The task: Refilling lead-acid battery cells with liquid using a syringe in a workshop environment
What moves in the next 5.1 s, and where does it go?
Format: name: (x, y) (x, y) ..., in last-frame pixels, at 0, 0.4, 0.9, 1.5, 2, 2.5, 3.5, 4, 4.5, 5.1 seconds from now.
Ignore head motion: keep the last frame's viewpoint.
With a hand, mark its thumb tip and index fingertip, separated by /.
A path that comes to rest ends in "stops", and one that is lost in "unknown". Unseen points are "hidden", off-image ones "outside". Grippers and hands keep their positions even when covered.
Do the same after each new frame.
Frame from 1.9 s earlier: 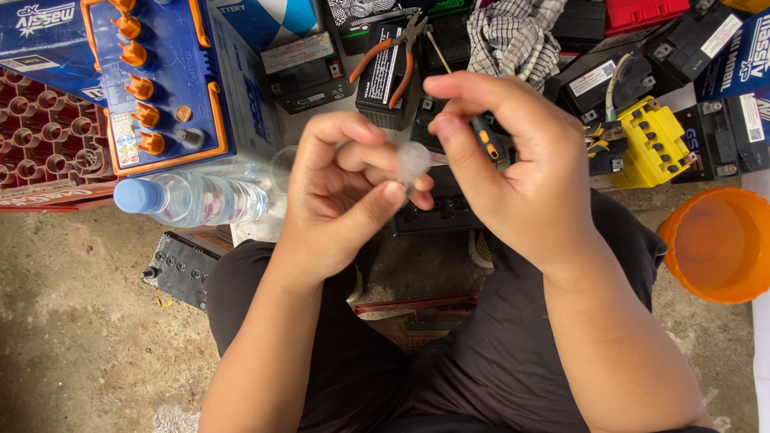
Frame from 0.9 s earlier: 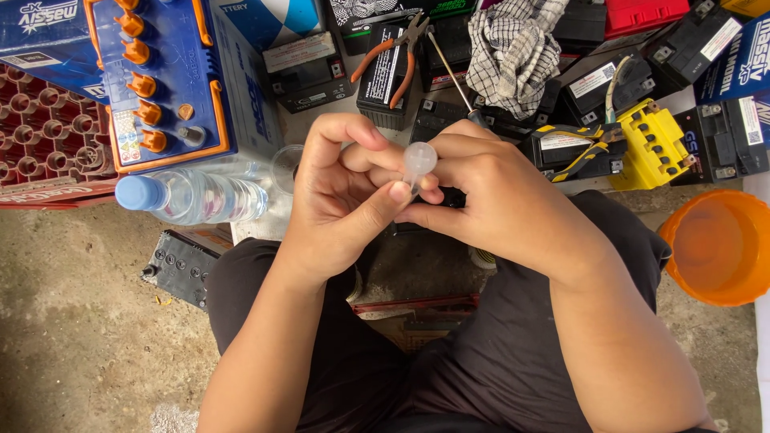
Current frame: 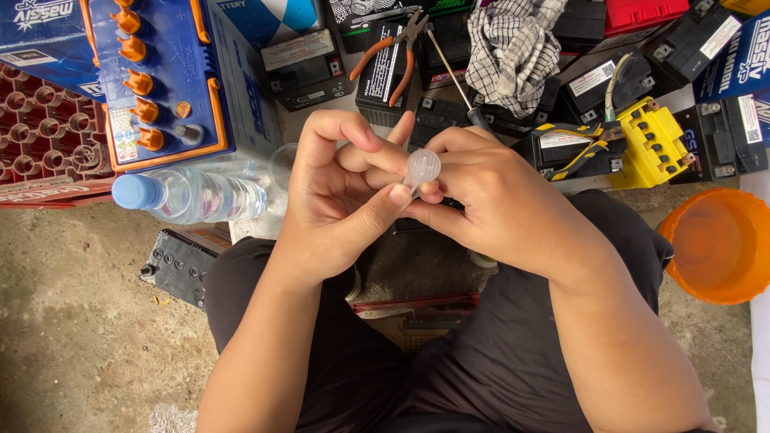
clear plastic syringe: (415, 180) (414, 181) (410, 175) (404, 171) (399, 164) (401, 156) (300, 113) (283, 122) (237, 137) (260, 162)
left hand: (411, 196)/(371, 145) (411, 201)/(371, 148) (407, 195)/(362, 149) (398, 190)/(355, 147) (392, 183)/(345, 135) (395, 179)/(351, 129) (313, 135)/(263, 91) (295, 142)/(243, 98) (250, 151)/(190, 134) (264, 176)/(223, 143)
right hand: (404, 209)/(440, 207) (404, 212)/(441, 210) (404, 216)/(428, 209) (399, 213)/(417, 201) (395, 209)/(412, 196) (396, 203)/(421, 196) (417, 205)/(386, 166) (426, 175)/(401, 125) (389, 156)/(374, 102) (311, 185)/(294, 152)

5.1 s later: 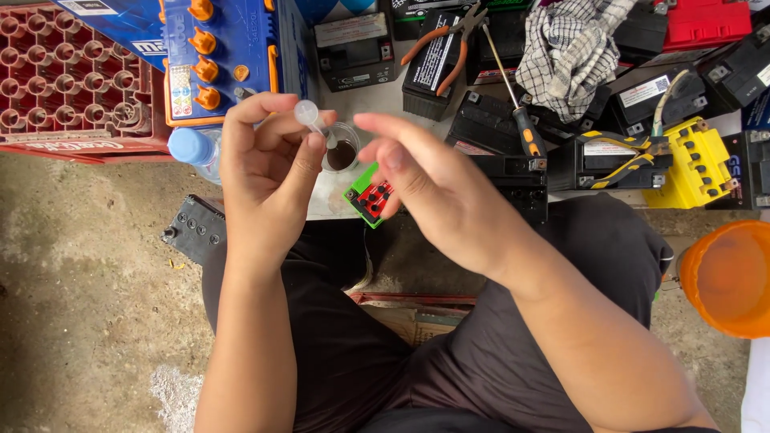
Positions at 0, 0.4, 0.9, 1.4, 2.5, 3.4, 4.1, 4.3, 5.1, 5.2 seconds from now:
clear plastic syringe: (320, 129) (321, 177) (319, 194) (313, 209) (318, 207) (324, 203) (427, 191) (429, 181) (514, 136) (512, 136)
left hand: (321, 143)/(287, 104) (327, 180)/(293, 142) (275, 204)/(242, 134) (255, 193)/(215, 140) (255, 188)/(213, 133) (263, 185)/(227, 135) (403, 178)/(411, 156) (418, 168)/(425, 147) (490, 177)/(503, 146) (488, 177)/(497, 147)
right hand: (392, 153)/(358, 122) (324, 175)/(316, 151) (303, 238)/(312, 179) (295, 258)/(302, 199) (304, 255)/(301, 222) (314, 237)/(309, 218) (427, 230)/(418, 188) (453, 235)/(471, 143) (519, 153)/(529, 102) (519, 155)/(531, 103)

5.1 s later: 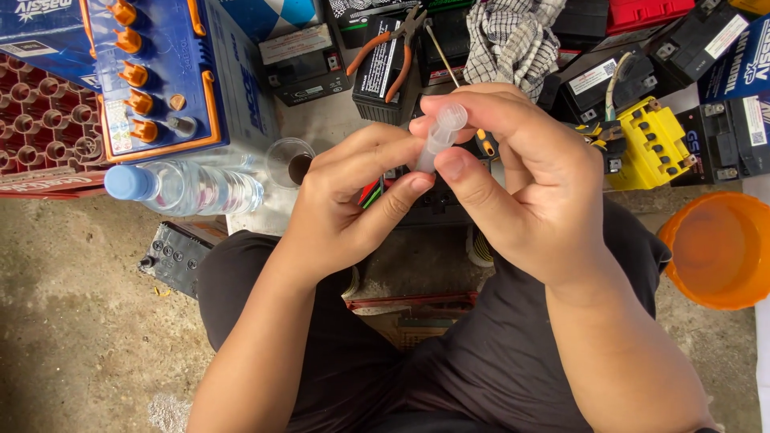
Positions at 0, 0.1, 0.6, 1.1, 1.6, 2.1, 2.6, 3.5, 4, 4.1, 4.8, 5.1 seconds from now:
clear plastic syringe: (436, 144) (435, 144) (430, 150) (427, 155) (425, 171) (425, 173) (430, 177) (431, 174) (423, 176) (423, 176) (436, 173) (439, 169)
left hand: (425, 186)/(431, 154) (423, 185)/(426, 156) (419, 187)/(425, 158) (419, 192)/(426, 163) (414, 204)/(430, 171) (411, 181)/(428, 148) (419, 179)/(442, 165) (423, 177)/(437, 167) (424, 181)/(437, 154) (425, 177)/(440, 149) (428, 181)/(445, 165) (428, 183)/(451, 159)
right hand: (438, 162)/(438, 111) (438, 164)/(439, 112) (433, 162)/(430, 124) (429, 167)/(428, 133) (409, 174)/(409, 160) (421, 174)/(410, 147) (422, 181)/(422, 159) (419, 173)/(425, 154) (413, 189)/(412, 167) (417, 197)/(410, 166) (423, 176)/(433, 157) (428, 174)/(439, 155)

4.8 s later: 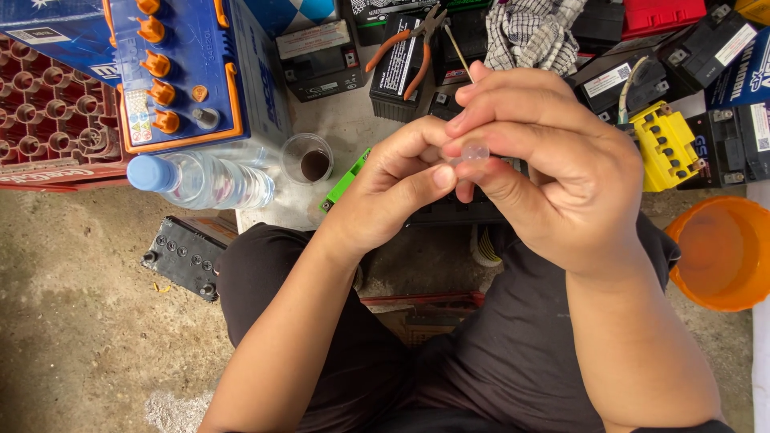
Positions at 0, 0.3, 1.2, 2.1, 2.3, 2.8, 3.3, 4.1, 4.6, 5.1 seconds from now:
clear plastic syringe: (462, 166) (465, 163) (463, 162) (472, 158) stops
right hand: (451, 168)/(461, 150) (456, 166)/(469, 147) (449, 160)/(442, 152) (460, 146)/(454, 145) (463, 142)/(458, 141) (459, 142)/(457, 133) (461, 138)/(454, 133) (463, 135)/(457, 129) (467, 138)/(459, 139) (460, 138)/(455, 127)

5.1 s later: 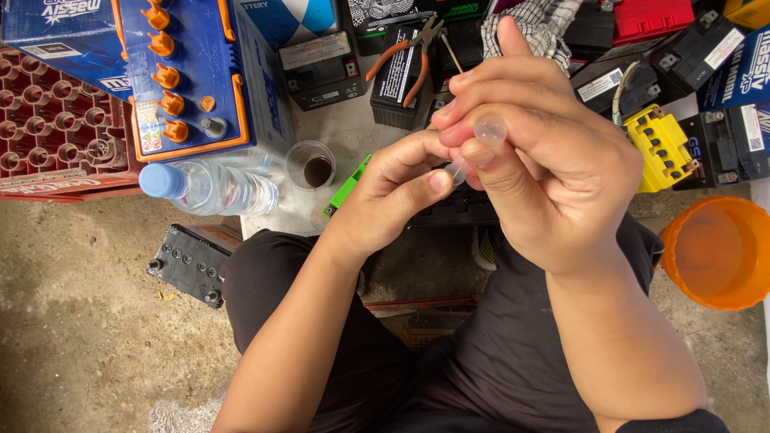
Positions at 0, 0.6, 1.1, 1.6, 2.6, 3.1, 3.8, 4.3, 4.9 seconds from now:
clear plastic syringe: (467, 159) (466, 158) (465, 159) (463, 160) (459, 162) (461, 163) (457, 170) (407, 196) (689, 332)
left hand: (448, 180)/(472, 165) (446, 179)/(463, 168) (445, 181)/(464, 168) (444, 181)/(464, 169) (442, 183)/(465, 153) (441, 182)/(464, 154) (436, 185)/(461, 153) (418, 193)/(425, 194) (677, 352)/(697, 347)
right hand: (454, 144)/(449, 133) (454, 144)/(452, 135) (452, 147)/(447, 140) (458, 142)/(448, 145) (450, 145)/(443, 154) (447, 150)/(442, 144) (445, 161)/(435, 149) (438, 259)/(456, 158) outside/(744, 312)

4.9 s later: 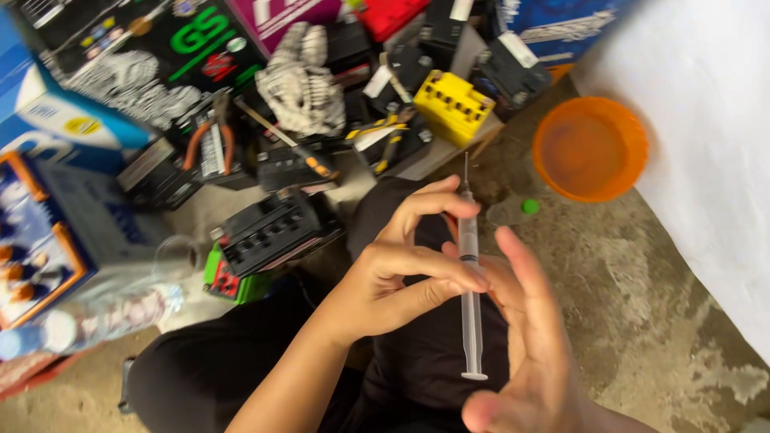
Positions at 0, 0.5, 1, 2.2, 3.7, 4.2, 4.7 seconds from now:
clear plastic syringe: (469, 274) (593, 235) (609, 201) (602, 200) (605, 192) stops
left hand: (469, 295)/(476, 285) (532, 247)/(578, 225) (562, 197)/(596, 172) (554, 208)/(569, 190) (555, 212)/(564, 200) stops
right hand: (469, 417)/(500, 238) (515, 287)/(594, 223) (561, 223)/(612, 189) (565, 206)/(588, 191) (581, 182)/(592, 181) (578, 188)/(590, 186) (578, 189)/(588, 192)

